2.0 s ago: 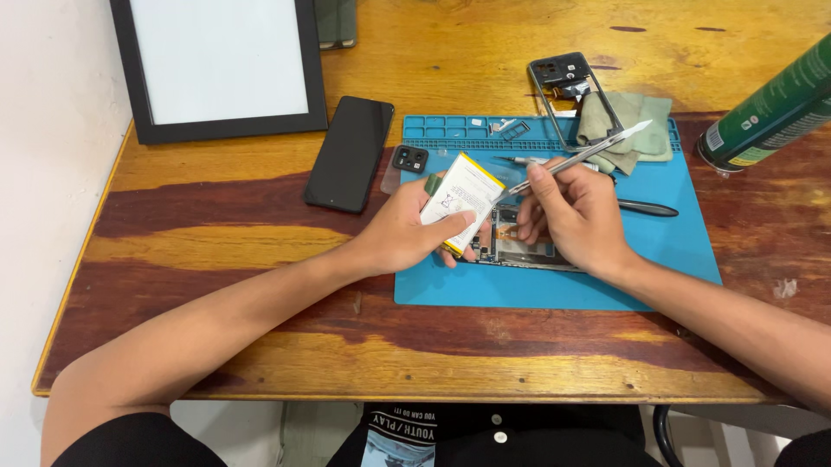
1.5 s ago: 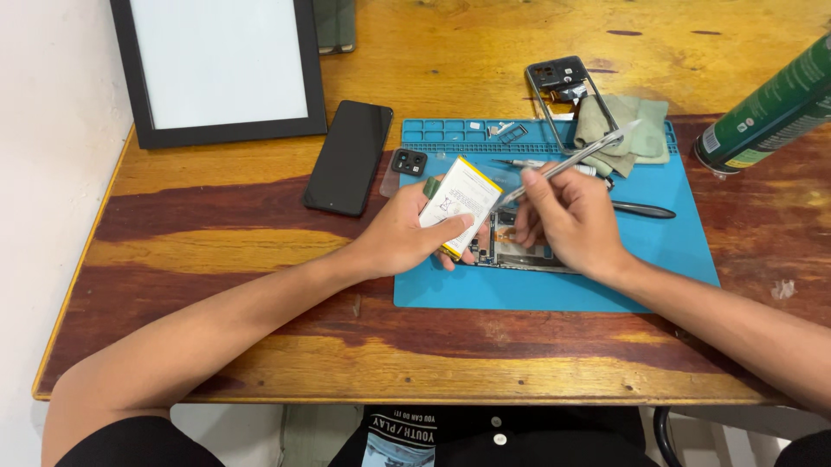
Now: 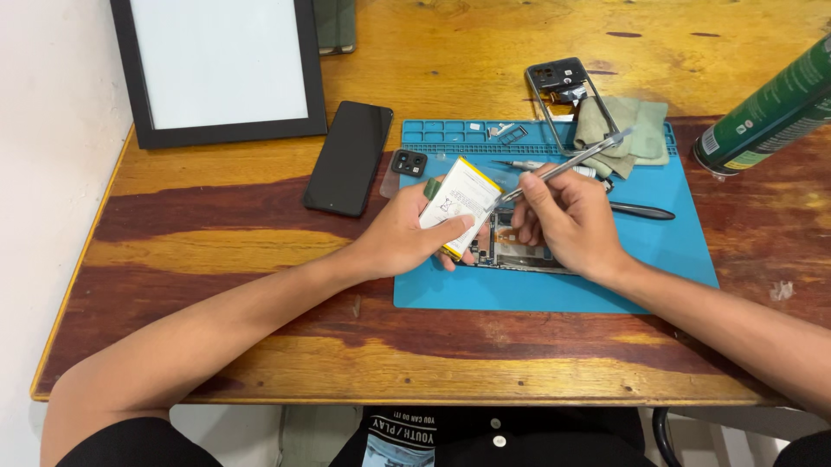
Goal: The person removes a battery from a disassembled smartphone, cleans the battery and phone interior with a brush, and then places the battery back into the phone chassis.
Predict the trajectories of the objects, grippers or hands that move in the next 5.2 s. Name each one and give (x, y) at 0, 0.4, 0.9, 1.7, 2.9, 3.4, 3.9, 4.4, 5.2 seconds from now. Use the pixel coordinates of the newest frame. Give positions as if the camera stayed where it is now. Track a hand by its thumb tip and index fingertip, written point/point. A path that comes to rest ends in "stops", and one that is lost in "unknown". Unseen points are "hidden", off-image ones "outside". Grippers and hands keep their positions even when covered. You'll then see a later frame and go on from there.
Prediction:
metal pry tool: (562, 169) (554, 174) (557, 171) (546, 188) stops
left hand: (470, 219)/(481, 207) (471, 222)/(482, 209) (471, 221)/(482, 210) (473, 246)/(488, 216) stops
right hand: (527, 182)/(520, 204) (521, 187)/(515, 209) (524, 183)/(517, 206) (515, 195)/(503, 211) (515, 192)/(505, 212) (515, 195)/(503, 211) (517, 193)/(500, 205) (512, 199)/(493, 208) (514, 192)/(495, 204)

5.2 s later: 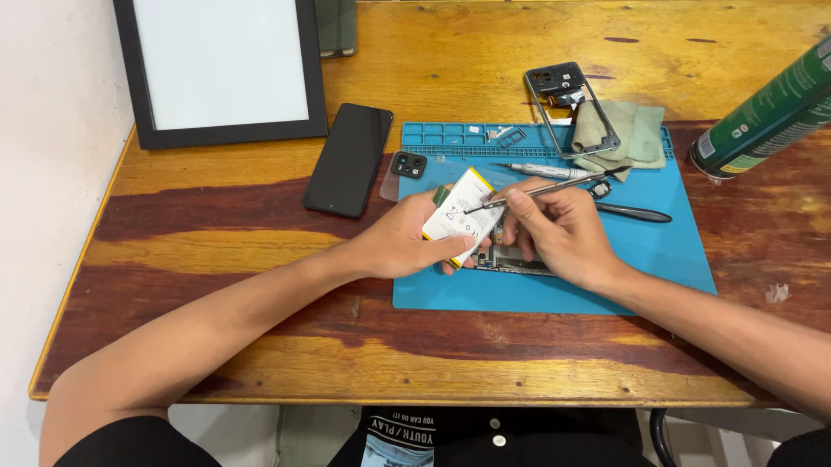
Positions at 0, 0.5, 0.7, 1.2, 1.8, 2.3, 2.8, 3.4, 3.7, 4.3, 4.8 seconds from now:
white phone battery with yellow edges: (464, 217) (465, 217) (465, 217) (464, 216) (458, 199) (461, 204) (453, 190) (445, 172) (439, 171) (451, 194) (457, 188)
metal pry tool: (547, 189) (540, 191) (546, 189) (547, 187) (570, 168) (574, 165) (571, 168) (567, 171) (566, 177) (574, 194) (521, 251)
left hand: (472, 242)/(483, 218) (473, 242)/(485, 217) (475, 242)/(485, 219) (473, 243)/(485, 218) (454, 185)/(478, 203) (466, 208)/(482, 200) (456, 187)/(475, 193) (382, 134)/(457, 132) (414, 149)/(450, 127) (447, 179)/(454, 166) (405, 146)/(456, 149)
right hand: (513, 195)/(495, 207) (511, 196)/(496, 210) (507, 193)/(499, 221) (508, 191)/(501, 219) (552, 160)/(524, 183) (554, 158)/(525, 182) (559, 159)/(532, 181) (552, 164)/(525, 189) (539, 177)/(514, 195) (530, 197)/(524, 185) (493, 254)/(486, 237)

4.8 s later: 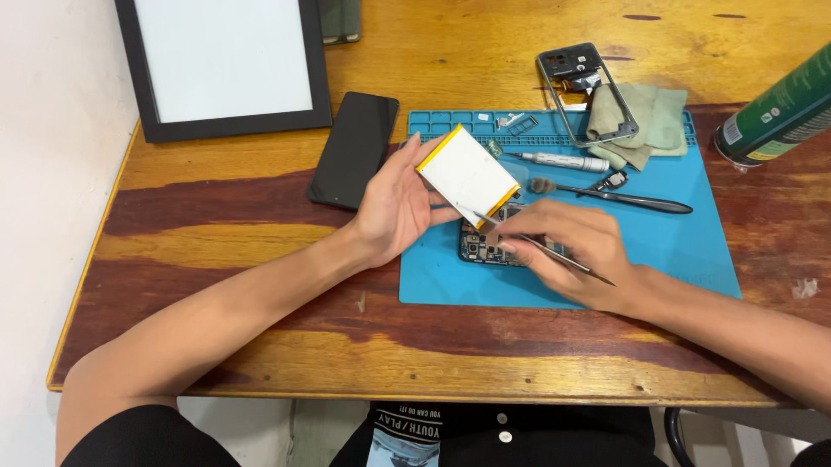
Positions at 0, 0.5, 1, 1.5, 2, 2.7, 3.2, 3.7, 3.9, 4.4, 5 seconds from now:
white phone battery with yellow edges: (467, 178) (469, 175) (474, 182) (484, 196) (477, 189) (486, 189) (481, 199) (485, 203) (478, 189) (452, 161) (455, 166)
metal pry tool: (535, 244) (515, 256) (516, 257) (520, 252) (551, 184) (555, 192) (546, 231) (530, 246) stops
left hand: (413, 134)/(466, 136) (429, 147)/(465, 150) (419, 141)/(477, 156) (468, 213)/(482, 154) (457, 176)/(477, 154) (471, 206)/(471, 187) (466, 224)/(466, 235) (475, 228)/(464, 238) (462, 227)/(457, 232) (446, 197)/(444, 206) (448, 202)/(441, 212)
right hand: (505, 246)/(498, 229) (510, 260)/(486, 227) (508, 261)/(485, 228) (512, 252)/(486, 214) (537, 200)/(528, 174) (532, 203)/(538, 189) (511, 245)/(515, 221) (517, 248)/(506, 240) (517, 249)/(510, 232) (516, 242)/(505, 215) (515, 240)/(506, 216)

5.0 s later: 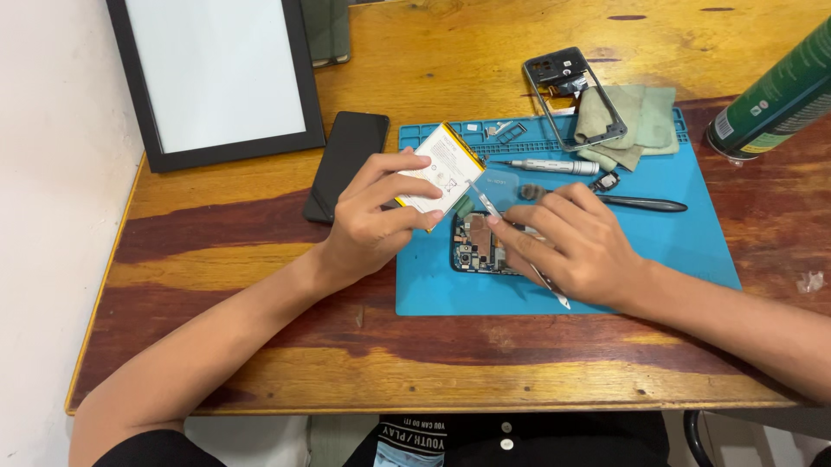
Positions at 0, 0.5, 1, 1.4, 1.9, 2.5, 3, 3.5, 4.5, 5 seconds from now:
white phone battery with yellow edges: (439, 174) (454, 192) (478, 203) (476, 216) (450, 207) (450, 212) (456, 203) (466, 214) stops
metal pry tool: (518, 244) (555, 189) (560, 180) (554, 183) (536, 231) (521, 266) (526, 266) (560, 174) (555, 170) (549, 165)
left hand: (435, 209)/(428, 219) (449, 232)/(439, 238) (445, 209)/(449, 153) (443, 200)/(480, 197) (453, 199)/(461, 180) (457, 211)/(461, 184) (463, 235)/(462, 170) (469, 242)/(481, 191) (470, 246)/(486, 196) (470, 247)/(487, 198)
right hand: (504, 242)/(491, 220) (512, 215)/(519, 158) (519, 199)/(511, 164) (514, 203)/(507, 171) (511, 221)/(507, 173) (499, 249)/(486, 215) (492, 245)/(488, 212) (528, 182)/(508, 193) (524, 177)/(505, 193) (519, 178)/(499, 199)

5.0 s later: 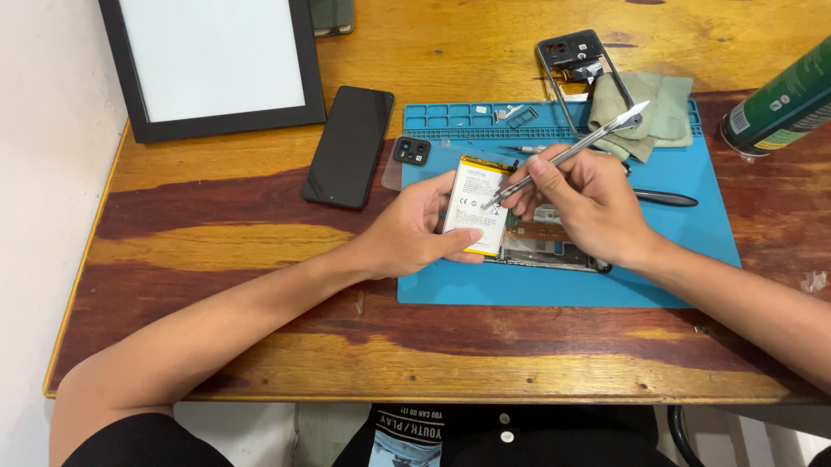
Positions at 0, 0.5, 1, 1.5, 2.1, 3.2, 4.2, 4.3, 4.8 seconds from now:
white phone battery with yellow edges: (479, 205) (477, 208) (475, 207) (466, 193) (468, 196) (471, 197) (468, 199) (473, 202) (468, 195)
metal pry tool: (565, 156) (563, 158) (563, 157) (590, 149) (595, 129) (523, 197) (523, 206) (527, 223) (524, 202)
black cleaning brush: (643, 196) (643, 196) (643, 196) (643, 196) (632, 189) (513, 188) (515, 192) (514, 211) (517, 183)
left hand: (479, 237)/(498, 187) (479, 238)/(498, 187) (479, 237)/(498, 188) (469, 198)/(481, 174) (472, 211)/(486, 173) (475, 219)/(489, 177) (472, 219)/(487, 177) (474, 226)/(492, 177) (469, 211)/(486, 174)
right hand: (533, 167)/(510, 189) (531, 168)/(508, 189) (533, 170)/(510, 189) (585, 165)/(578, 160) (599, 163)/(614, 148) (547, 206)/(526, 188) (549, 208)/(534, 199) (542, 226)/(522, 215) (544, 201)/(526, 189)

